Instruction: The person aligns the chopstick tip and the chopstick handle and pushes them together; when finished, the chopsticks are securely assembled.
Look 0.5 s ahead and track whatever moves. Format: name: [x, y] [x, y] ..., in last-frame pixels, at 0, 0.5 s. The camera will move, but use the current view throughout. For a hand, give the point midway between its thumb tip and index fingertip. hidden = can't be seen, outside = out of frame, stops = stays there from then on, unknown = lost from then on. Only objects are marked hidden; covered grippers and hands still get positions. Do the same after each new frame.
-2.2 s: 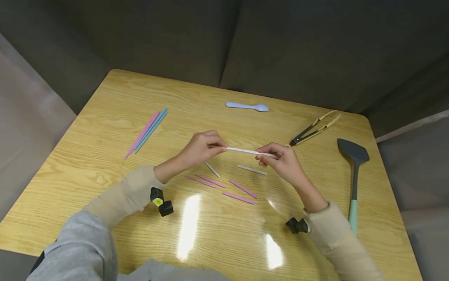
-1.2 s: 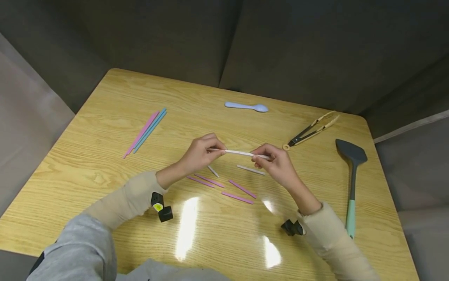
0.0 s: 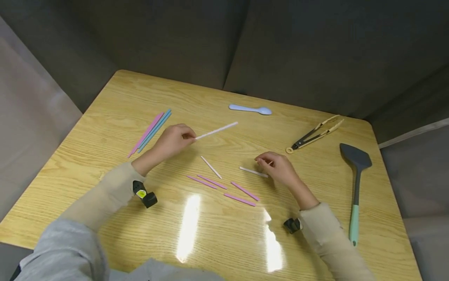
white chopstick: [211, 133] [173, 130]
left hand: [204, 140] [174, 138]
right hand: [262, 159] [256, 171]

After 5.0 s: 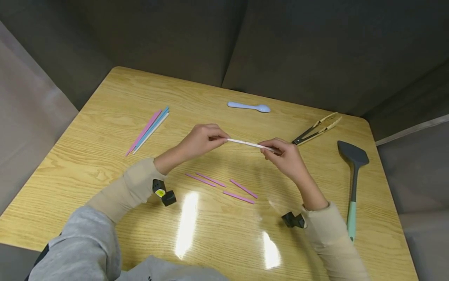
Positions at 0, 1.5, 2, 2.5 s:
white chopstick tip: [232, 140] [234, 148] [208, 137] [164, 131]
white chopstick handle: [260, 146] [265, 153] [236, 134] [181, 118]
left hand: [234, 141] [234, 149] [207, 140] [171, 134]
right hand: [266, 148] [266, 153] [258, 162] [245, 184]

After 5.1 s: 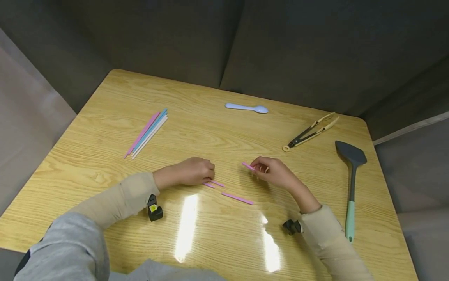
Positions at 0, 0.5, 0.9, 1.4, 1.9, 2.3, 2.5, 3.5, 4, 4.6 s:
pink chopstick tip: [213, 181] [215, 179] [215, 166] [215, 149] [218, 134] [226, 132] [227, 133] [228, 137] [229, 139] [227, 143]
pink chopstick handle: [253, 169] [254, 168] [255, 164] [256, 155] [260, 145] [260, 143] [260, 143] [259, 145] [259, 146] [257, 149]
left hand: [218, 179] [219, 176] [219, 165] [220, 148] [223, 133] [228, 133] [230, 134] [231, 137] [231, 139] [229, 143]
right hand: [258, 169] [259, 168] [260, 164] [260, 155] [265, 145] [265, 144] [265, 144] [263, 146] [261, 146] [258, 149]

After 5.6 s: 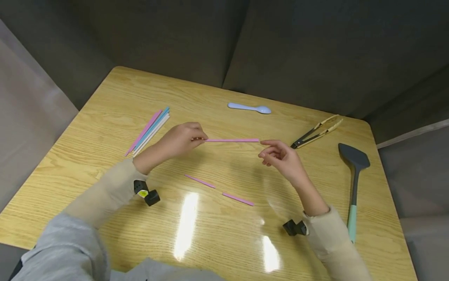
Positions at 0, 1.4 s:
pink chopstick tip: [216, 140] [158, 131]
pink chopstick handle: [245, 140] [170, 117]
pink chopstick handle: [238, 200] [242, 190]
left hand: [213, 142] [161, 132]
right hand: [265, 151] [250, 191]

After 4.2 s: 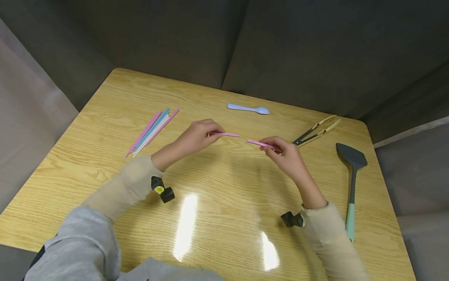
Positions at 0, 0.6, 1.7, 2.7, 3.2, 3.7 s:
pink chopstick tip: [225, 134] [230, 136] [234, 142] [230, 142] [184, 124] [162, 131]
pink chopstick handle: [261, 144] [260, 143] [264, 148] [261, 145] [200, 113] [174, 118]
left hand: [230, 135] [234, 137] [237, 142] [227, 142] [187, 130] [166, 135]
right hand: [268, 145] [266, 145] [266, 148] [273, 146] [279, 155] [280, 156]

